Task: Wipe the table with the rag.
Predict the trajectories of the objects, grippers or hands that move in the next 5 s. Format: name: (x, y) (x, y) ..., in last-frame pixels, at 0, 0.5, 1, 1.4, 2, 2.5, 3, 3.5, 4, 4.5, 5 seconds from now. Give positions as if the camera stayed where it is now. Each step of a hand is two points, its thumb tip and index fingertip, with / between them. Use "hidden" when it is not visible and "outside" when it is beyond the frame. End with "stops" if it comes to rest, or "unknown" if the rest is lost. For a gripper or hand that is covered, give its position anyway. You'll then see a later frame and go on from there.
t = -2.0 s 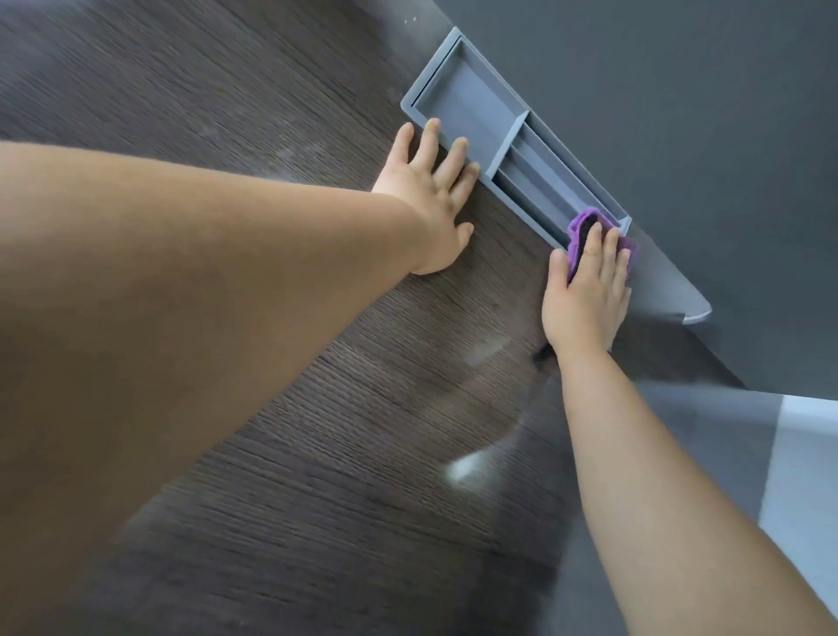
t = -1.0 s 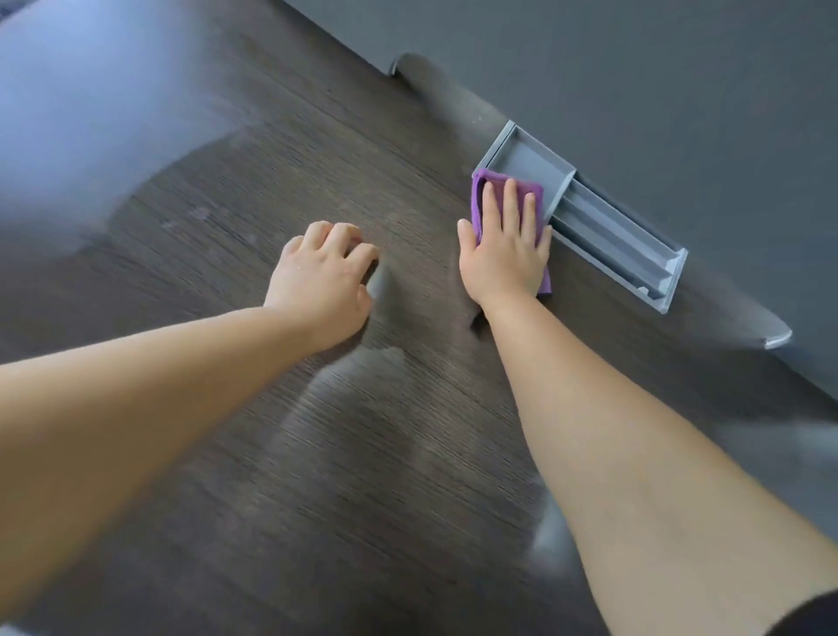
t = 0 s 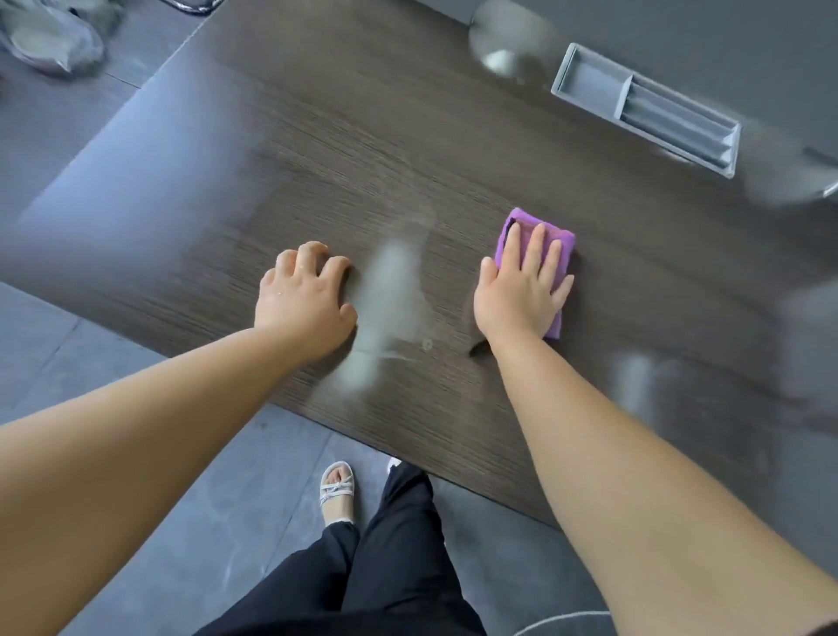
purple rag with black trim: (532, 271) (498, 251) (468, 172) (501, 110) (442, 77) (388, 92) (384, 115) (327, 237) (309, 188) (313, 126) (275, 178)
left hand: (350, 300)/(344, 258) (334, 270)/(334, 252) (326, 179)/(315, 150) (347, 162)/(336, 134) (341, 163)/(337, 132) (342, 161)/(338, 127) (344, 161)/(335, 131) (252, 217)/(250, 212) (232, 221)/(221, 212) (222, 225)/(217, 216) (158, 294)/(160, 269)
right hand: (489, 257)/(514, 223) (453, 238)/(479, 202) (423, 174)/(439, 135) (465, 105)/(476, 71) (397, 84)/(410, 46) (355, 112)/(349, 74) (359, 145)/(345, 115) (299, 282)/(282, 244) (269, 215)/(269, 174) (267, 143)/(274, 98) (223, 190)/(232, 141)

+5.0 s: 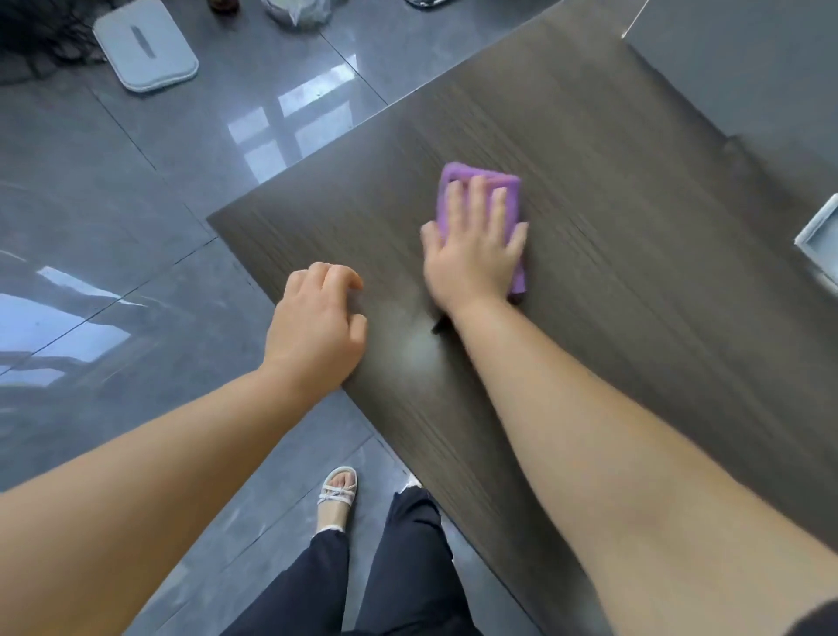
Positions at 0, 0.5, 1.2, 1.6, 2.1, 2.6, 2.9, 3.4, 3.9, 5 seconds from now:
purple rag with black trim: (481, 229) (479, 257) (372, 358) (384, 366) (473, 438) (570, 519) outside outside outside outside
left hand: (347, 308)/(353, 282) (305, 345)/(316, 315) (275, 333)/(286, 313) (304, 347)/(312, 315) (405, 410)/(421, 379) (544, 542)/(544, 490) (591, 606)/(611, 568) outside/(704, 635) outside outside
right hand: (430, 223)/(457, 180) (423, 243)/(455, 205) (329, 398)/(322, 345) (336, 381)/(346, 331) (422, 439)/(444, 389) (518, 509)/(550, 461) outside outside outside outside

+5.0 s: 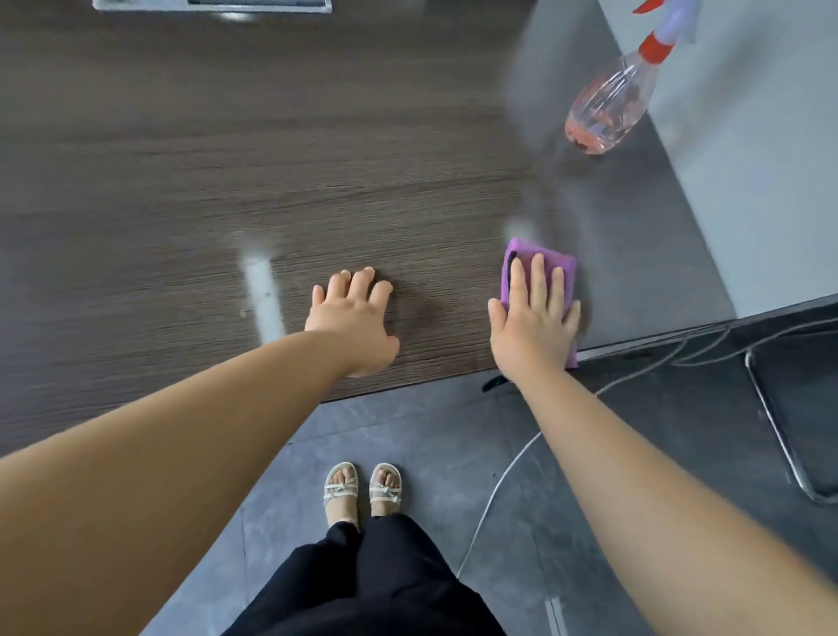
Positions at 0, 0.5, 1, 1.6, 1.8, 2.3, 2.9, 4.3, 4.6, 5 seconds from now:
purple rag with black trim: (540, 302) (580, 298) (569, 320) (559, 321) (486, 329) (472, 331) (447, 336) (310, 360) (128, 382) (270, 364)
left hand: (398, 333)/(387, 279) (449, 324)/(427, 277) (443, 343)/(407, 296) (442, 345)/(406, 299) (444, 345)/(408, 299) (408, 340)/(401, 298) (269, 381)/(223, 347) (79, 420)/(29, 389) (52, 426)/(27, 383) (45, 456)/(21, 388)
right hand: (496, 298)/(518, 262) (539, 303)/(549, 263) (531, 342)/(529, 291) (541, 360)/(531, 303) (476, 377)/(462, 316) (462, 380)/(446, 318) (430, 383)/(415, 319) (289, 406)/(281, 339) (110, 444)/(69, 376) (254, 411)/(241, 346)

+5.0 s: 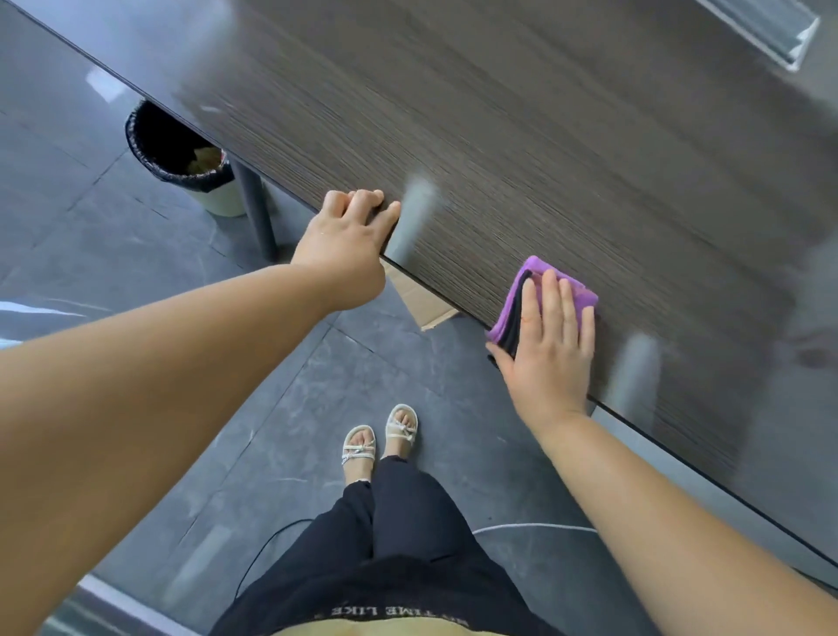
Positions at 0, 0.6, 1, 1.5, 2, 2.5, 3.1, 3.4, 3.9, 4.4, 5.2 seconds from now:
purple rag with black trim: (542, 315) (535, 310) (301, 151) (373, 197) (334, 173) (204, 81) (330, 175) (505, 291) (577, 346) (579, 350) (811, 493)
left hand: (372, 247)/(394, 188) (269, 193)/(260, 132) (195, 148)/(223, 107) (149, 124)/(166, 65) (147, 132)/(160, 54) (128, 123)/(125, 49) (254, 142)/(266, 107) (379, 205)/(399, 165) (497, 281)/(513, 247) (575, 316)/(590, 291) (709, 417)/(731, 378)
right hand: (492, 336)/(535, 284) (490, 338)/(522, 284) (256, 178)/(270, 103) (335, 233)/(358, 160) (300, 209)/(320, 142) (171, 120)/(172, 36) (299, 216)/(316, 142) (461, 315)/(499, 256) (536, 363)/(571, 308) (538, 376)/(580, 317) (771, 496)/(783, 438)

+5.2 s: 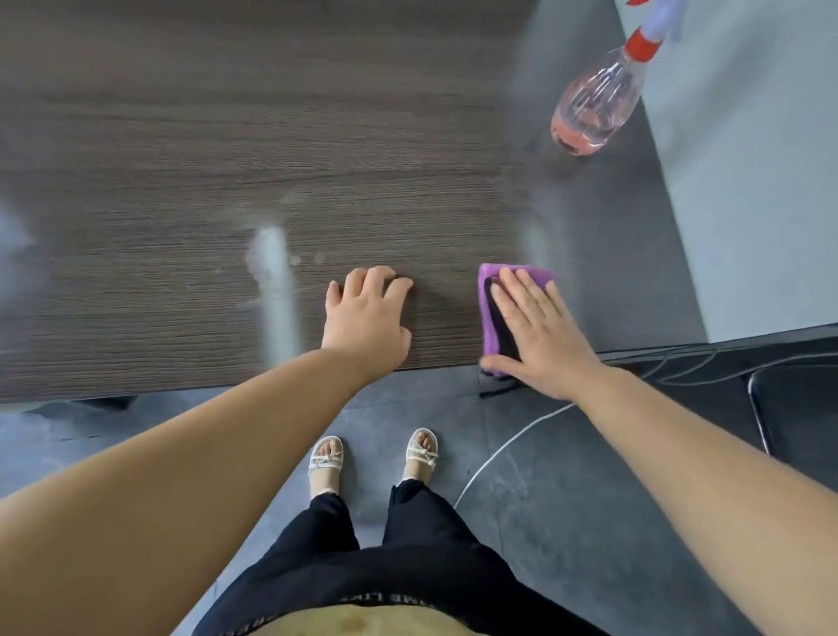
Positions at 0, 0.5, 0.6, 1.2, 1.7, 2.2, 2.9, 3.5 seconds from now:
purple rag with black trim: (517, 320) (512, 316) (519, 316) (516, 316) (514, 313) (491, 183) outside (433, 2)
clear spray bottle with red trigger: (606, 94) (606, 94) (606, 94) (606, 94) (606, 94) (602, 95) (581, 26) outside
left hand: (398, 321)/(405, 274) (468, 286)/(459, 254) (476, 286)/(474, 263) (501, 262)/(490, 260) (509, 289)/(485, 262) (495, 148)/(474, 129) outside (469, 36)/outside
right hand: (474, 351)/(492, 286) (510, 340)/(510, 286) (528, 332)/(547, 301) (532, 344)/(539, 341) (535, 335)/(539, 301) (569, 108)/(643, 109) (554, 5)/outside outside

